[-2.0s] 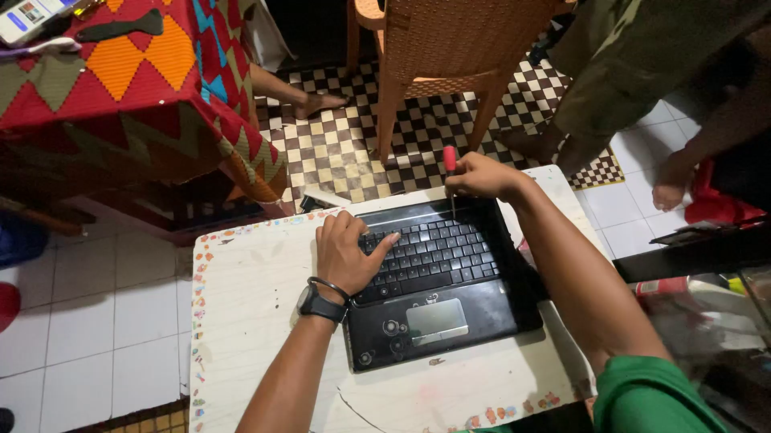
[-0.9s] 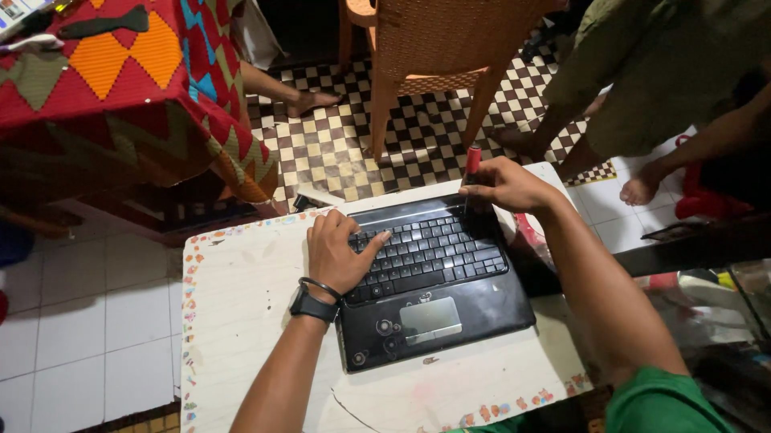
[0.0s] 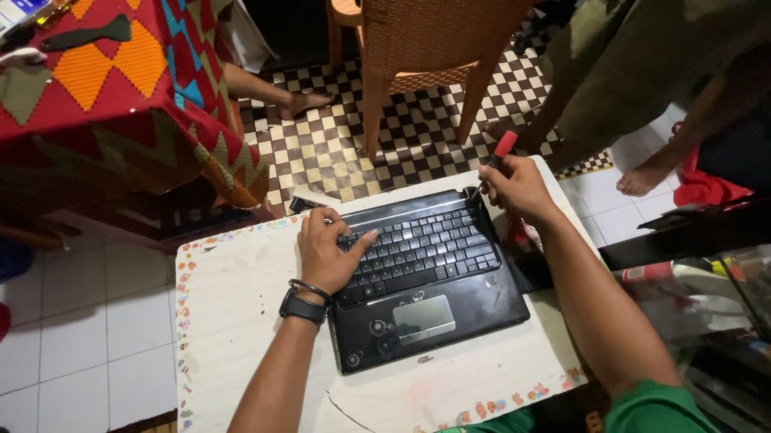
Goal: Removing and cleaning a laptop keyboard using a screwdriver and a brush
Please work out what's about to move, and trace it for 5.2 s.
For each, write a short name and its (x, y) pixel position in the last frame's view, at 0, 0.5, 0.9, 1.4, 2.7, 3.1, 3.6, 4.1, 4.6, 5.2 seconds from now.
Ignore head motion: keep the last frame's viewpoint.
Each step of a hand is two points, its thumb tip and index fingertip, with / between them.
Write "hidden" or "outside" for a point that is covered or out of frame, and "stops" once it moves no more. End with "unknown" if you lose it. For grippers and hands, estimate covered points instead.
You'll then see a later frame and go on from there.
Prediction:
red-handled screwdriver: (495, 160) (512, 181) (498, 193) (506, 190) (517, 187) (505, 194) (499, 200) (498, 199) (502, 182) (491, 184)
left hand: (374, 236)/(345, 242) (374, 237)/(347, 241) (374, 238)/(347, 240) (372, 236)/(347, 237) (386, 247)/(360, 237) (397, 241)/(367, 233) (439, 226)/(410, 222) (445, 222)/(426, 217) stops
right hand: (478, 167)/(485, 184) (491, 185)/(494, 199) (475, 210)/(481, 212) (488, 206)/(484, 208) (497, 193)/(493, 191) (487, 192)/(481, 187) (482, 192)/(475, 187) (474, 193)/(468, 189) (480, 183)/(474, 195) (471, 186)/(467, 200)

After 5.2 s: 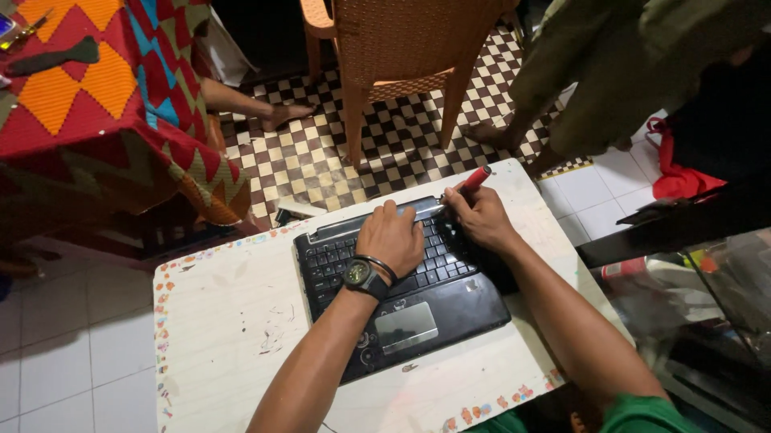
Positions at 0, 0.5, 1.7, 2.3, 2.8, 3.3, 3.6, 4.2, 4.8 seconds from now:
red-handled screwdriver: (465, 189) (462, 179) (550, 277) (553, 307) (546, 306) (564, 298) (577, 283) hidden hidden
left hand: (421, 228)/(408, 223) (422, 225)/(406, 223) (417, 299)/(405, 232) (411, 293)/(404, 233) (408, 299)/(394, 233) (373, 306)/(345, 244) (371, 309)/(340, 245) (367, 311)/(328, 251) (356, 289)/(327, 237)
right hand: (446, 192)/(443, 206) (446, 179)/(441, 193) (555, 293)/(548, 251) (568, 325)/(546, 281) (540, 327)/(555, 281) (569, 316)/(569, 281) (576, 298)/(584, 267) (533, 253)/(558, 224) (504, 215)/(521, 212)

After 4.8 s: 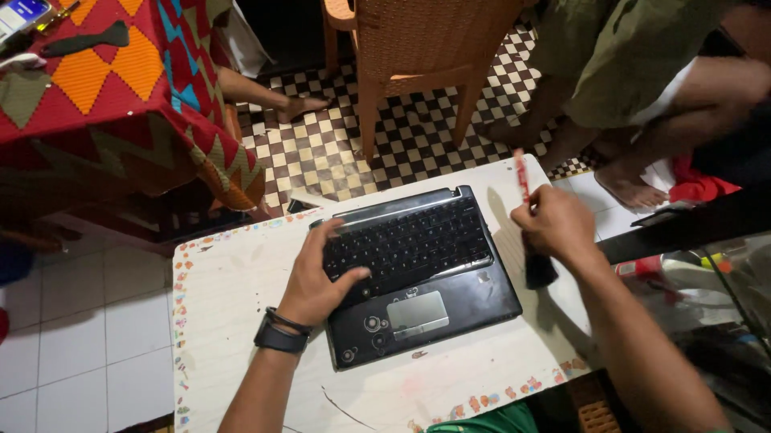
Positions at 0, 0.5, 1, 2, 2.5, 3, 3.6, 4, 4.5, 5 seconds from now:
red-handled paintbrush: (530, 223) (521, 237) (484, 254) (475, 262) (435, 272) (413, 276) (394, 290) (360, 287) (395, 262) (394, 251)
left hand: (368, 273)/(341, 221) (344, 244)/(345, 226) (344, 245)/(345, 222) (350, 244)/(364, 230) (346, 245)/(361, 229) (334, 240)/(355, 227) (304, 242)/(342, 235) (313, 239)/(369, 256) (295, 243)/(330, 229) (313, 241)/(344, 219)
right hand: (518, 208)/(534, 206) (538, 198)/(529, 199) (460, 240)/(462, 216) (427, 246)/(426, 229) (389, 270)/(383, 250) (392, 282)/(392, 253) (363, 273)/(354, 260) (343, 294)/(331, 269) (341, 262)/(340, 254) (357, 245)/(353, 231)

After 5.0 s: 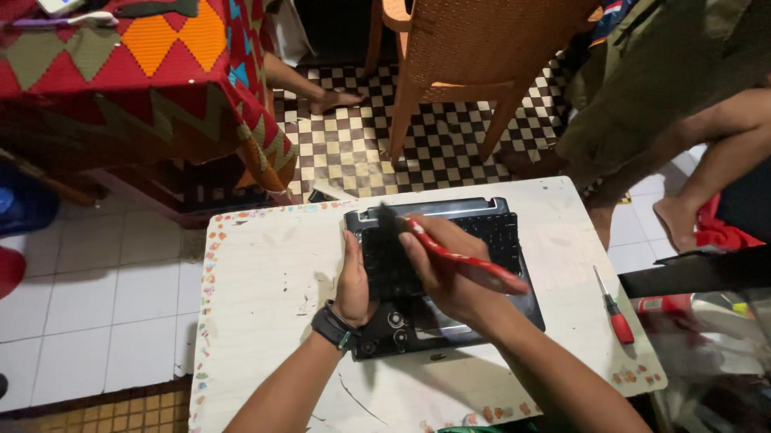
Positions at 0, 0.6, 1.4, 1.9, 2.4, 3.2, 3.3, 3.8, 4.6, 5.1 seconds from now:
red-handled paintbrush: (440, 249) (427, 273) (549, 249) (596, 246) (614, 266) (554, 253) (586, 245) (522, 245) (445, 233) (476, 257)
left hand: (352, 230)/(383, 213) (351, 218)/(407, 224) (352, 240)/(372, 230) (338, 242)/(358, 233) (337, 235)/(362, 227) (355, 230)/(385, 221) (343, 242)/(362, 235) (343, 244)/(363, 238) (339, 234)/(379, 227) (346, 235)/(367, 230)
right hand: (404, 238)/(400, 225) (391, 273)/(387, 266) (518, 229)/(519, 236) (560, 215)/(563, 224) (569, 232)/(580, 240) (504, 224)/(509, 234) (553, 208)/(558, 205) (493, 219)/(499, 219) (398, 228)/(405, 232) (423, 254)/(426, 248)

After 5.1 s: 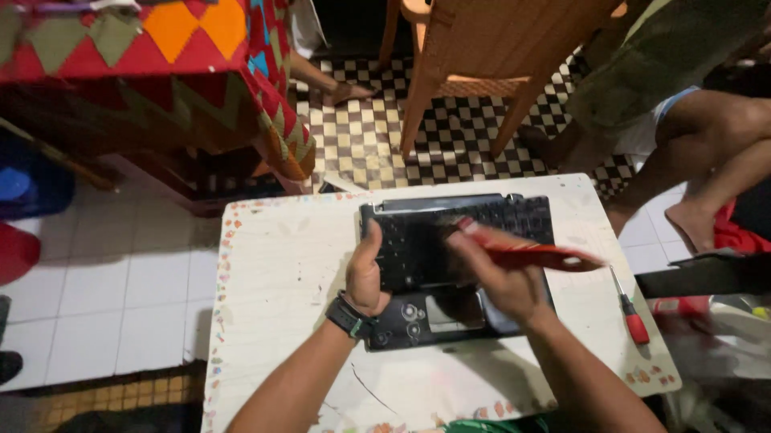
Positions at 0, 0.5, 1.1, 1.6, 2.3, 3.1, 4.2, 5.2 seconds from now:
red-handled paintbrush: (496, 253) (574, 238) (533, 251) (571, 238) (513, 256) (507, 279) (515, 267) (536, 252)
right hand: (443, 248)/(444, 243) (545, 201)/(551, 210) (496, 234)/(511, 247) (544, 214)/(549, 222) (496, 265)/(480, 238) (479, 263)/(477, 259) (487, 245)/(484, 250) (523, 230)/(524, 231)

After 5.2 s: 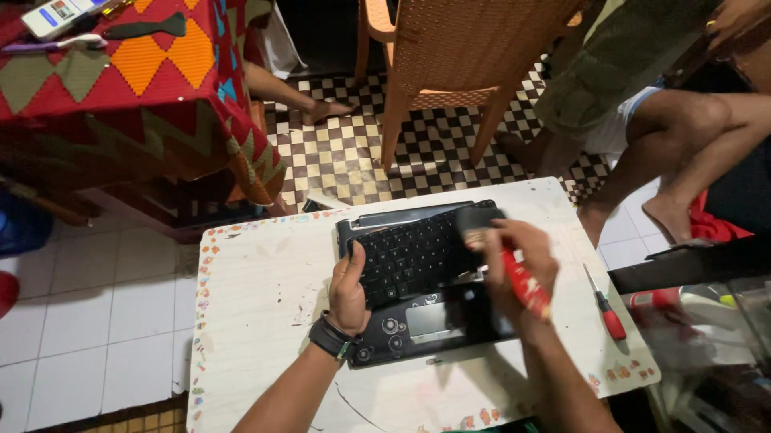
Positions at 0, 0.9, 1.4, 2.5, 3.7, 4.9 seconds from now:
red-handled paintbrush: (506, 256) (501, 271) (504, 276) (503, 296) (445, 327) (423, 273)
left hand: (351, 247)/(364, 232) (339, 250)/(358, 245) (339, 246)/(356, 239) (342, 244)/(364, 237) (345, 249)/(348, 238) (329, 239)/(357, 225)
right hand: (492, 235)/(493, 237) (485, 248)/(486, 250) (496, 254)/(498, 251) (486, 274)/(483, 270) (419, 305)/(418, 294) (402, 273)/(382, 241)

